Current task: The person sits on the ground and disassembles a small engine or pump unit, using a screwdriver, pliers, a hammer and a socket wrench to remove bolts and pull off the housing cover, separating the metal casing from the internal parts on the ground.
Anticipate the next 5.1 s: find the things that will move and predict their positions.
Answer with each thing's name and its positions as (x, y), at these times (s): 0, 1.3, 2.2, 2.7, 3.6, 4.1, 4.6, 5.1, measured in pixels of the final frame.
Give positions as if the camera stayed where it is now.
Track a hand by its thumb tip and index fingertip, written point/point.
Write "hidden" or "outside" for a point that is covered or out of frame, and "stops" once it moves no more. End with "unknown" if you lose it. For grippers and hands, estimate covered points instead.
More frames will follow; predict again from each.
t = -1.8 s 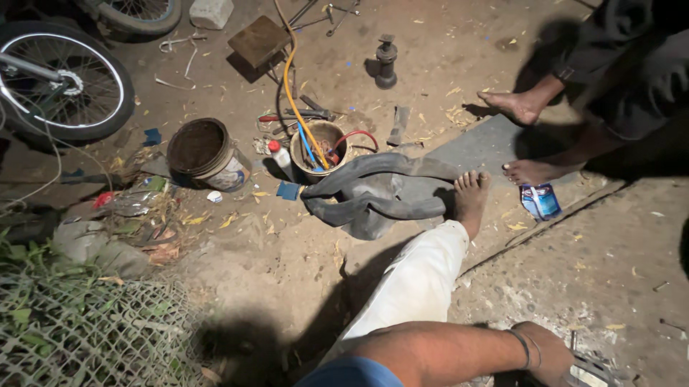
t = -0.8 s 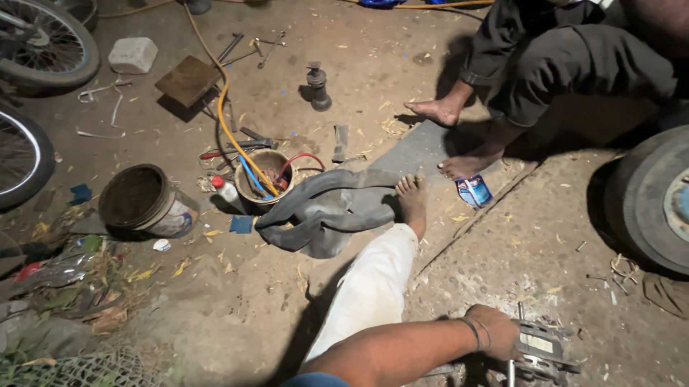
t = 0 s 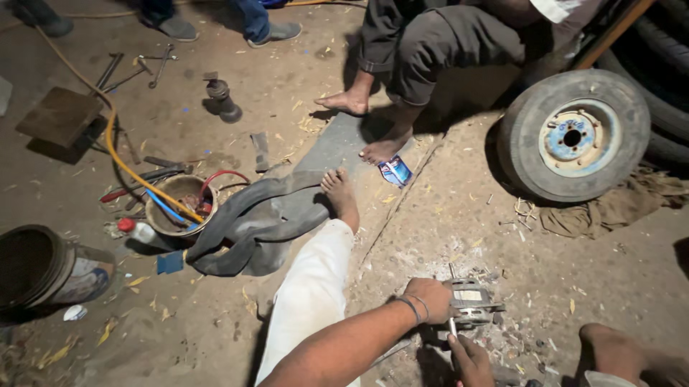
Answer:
silver tubular socket wrench: (452, 327) (453, 340) (460, 345) (460, 345) (460, 345) (460, 345) (454, 326) (453, 326)
red-handled screwdriver: hidden (503, 383) (489, 359) (532, 366) (394, 346) stops
left hand: (456, 316)/(442, 292) (434, 326)/(436, 301) (441, 333)/(438, 297) (442, 334)/(438, 302) (437, 311)/(433, 304) (441, 320)/(437, 301) (440, 315)/(436, 299) (434, 316)/(434, 298)
right hand: (448, 333)/(445, 339) (443, 346)/(453, 351) (499, 353)/(483, 358) (511, 358)/(513, 359) (462, 368)/(461, 376) (464, 350)/(435, 355) (452, 344)/(450, 352) (444, 327)/(449, 342)

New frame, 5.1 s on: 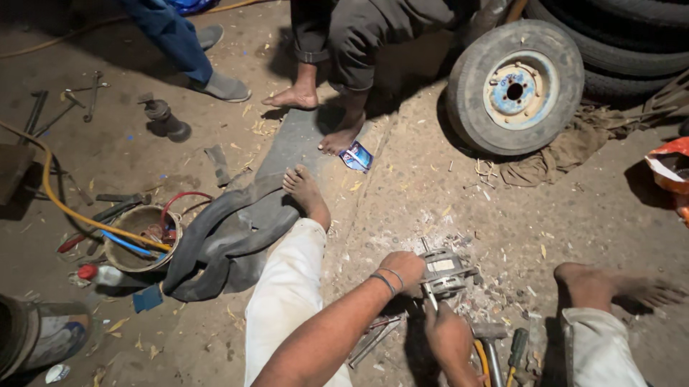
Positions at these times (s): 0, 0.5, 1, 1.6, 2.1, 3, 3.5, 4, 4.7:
silver tubular socket wrench: (432, 299) (430, 299) (430, 305) (427, 307) (443, 304) (442, 311) stops
red-handled pliers: outside outside outside outside outside outside outside outside (439, 325)
left hand: (416, 292)/(413, 275) (418, 296)/(410, 279) (414, 299)/(411, 274) (405, 294)/(403, 277) (404, 294)/(403, 268) (443, 258)/(435, 252) (460, 251)/(449, 242) (464, 243)/(451, 236) (443, 233)/(451, 217)
right hand: (427, 301)/(435, 313) (426, 302)/(430, 317) (423, 308)/(424, 317) (418, 311)/(424, 312) (421, 302)/(431, 302) (453, 362)/(457, 356) (448, 364)/(450, 360) outside (424, 328)/(430, 325)

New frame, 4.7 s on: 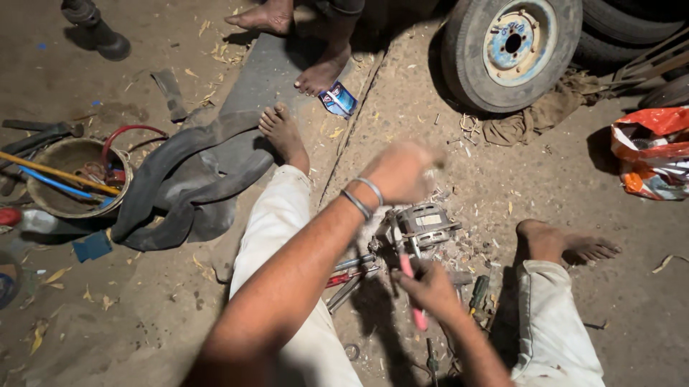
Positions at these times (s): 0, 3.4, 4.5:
red-handled pliers: (408, 273) hidden (390, 79)
right hand: (397, 278)/(402, 274) (419, 268)/(429, 280) (417, 262)/(422, 269)

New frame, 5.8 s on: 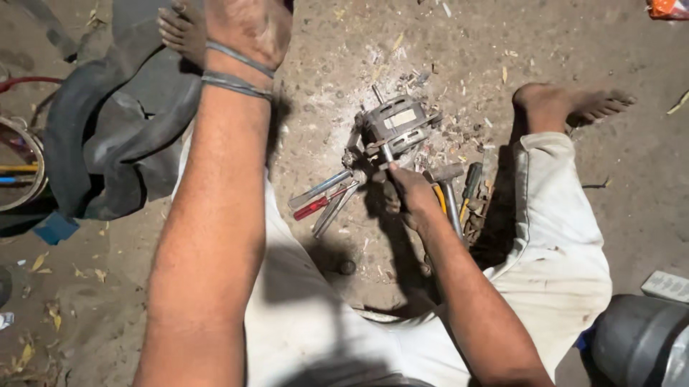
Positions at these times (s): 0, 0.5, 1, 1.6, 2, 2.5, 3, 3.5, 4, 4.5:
red-handled pliers: hidden (330, 6) (361, 50) (372, 55) (371, 59) (371, 68) stops
right hand: (391, 169)/(384, 178) (392, 166)/(397, 170) (385, 168)/(382, 175) (389, 166)/(391, 172) (387, 163)/(386, 171) (389, 160)/(391, 169) (385, 166)/(386, 172) (388, 166)/(392, 171) (387, 168)/(399, 177) (385, 170)/(396, 171)

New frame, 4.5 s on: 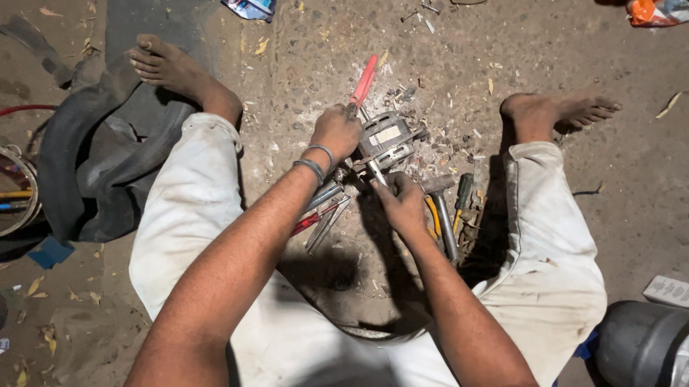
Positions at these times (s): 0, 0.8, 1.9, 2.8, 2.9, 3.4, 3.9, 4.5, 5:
silver tubular socket wrench: (378, 175) (386, 181) (390, 174) (385, 182) (385, 181) (383, 181) (407, 191) (406, 206) (406, 219)
red-handled pliers: (362, 88) hidden (313, 172) stops
small metal bolt: hidden hidden hidden hidden hidden hidden hidden (409, 139) (420, 172)
left hand: (354, 121)/(349, 121) (344, 160)/(335, 151) (357, 135)/(346, 142) (367, 118)/(346, 125) (368, 119)/(348, 126) (378, 92)/(374, 99) (418, 130)/(422, 127) (409, 140)/(415, 136) (416, 175)/(417, 173)
right hand: (376, 185)/(388, 185) (383, 190)/(389, 176) (406, 182)/(413, 183) (389, 195)/(397, 187) (388, 194)/(396, 186) (407, 174)/(402, 177) (416, 202)/(410, 202) (403, 202)/(398, 199) (447, 178)/(445, 169)

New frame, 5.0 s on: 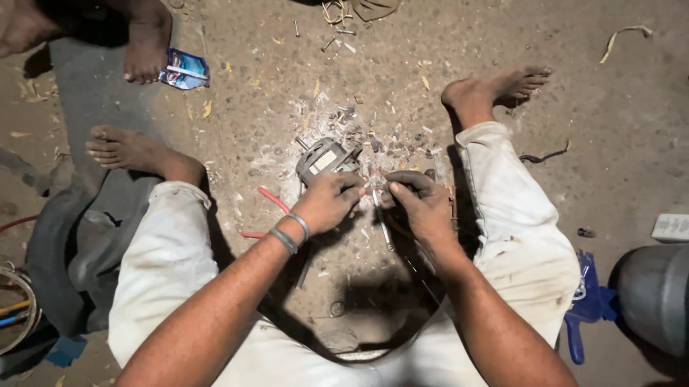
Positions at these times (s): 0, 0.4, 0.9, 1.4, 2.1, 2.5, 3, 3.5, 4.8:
small metal bolt: (368, 186) (378, 191) (377, 194) (376, 202) (372, 197) (375, 190) (380, 194) (378, 195) hidden
left hand: (364, 190)/(367, 188) (370, 199)/(366, 210) (372, 202)/(366, 213) (373, 204)/(368, 210) (369, 207)/(359, 202) (368, 197)/(368, 195) (370, 204)/(374, 202) (376, 202)/(370, 198) (315, 163)/(306, 148)
right hand: (393, 185)/(390, 176) (387, 193)/(387, 183) (385, 197)/(387, 189) (385, 198)/(386, 193) (382, 198)/(383, 192) (385, 190)/(385, 188) (386, 193)/(385, 199) (385, 195)/(386, 201) (397, 199)/(405, 187)

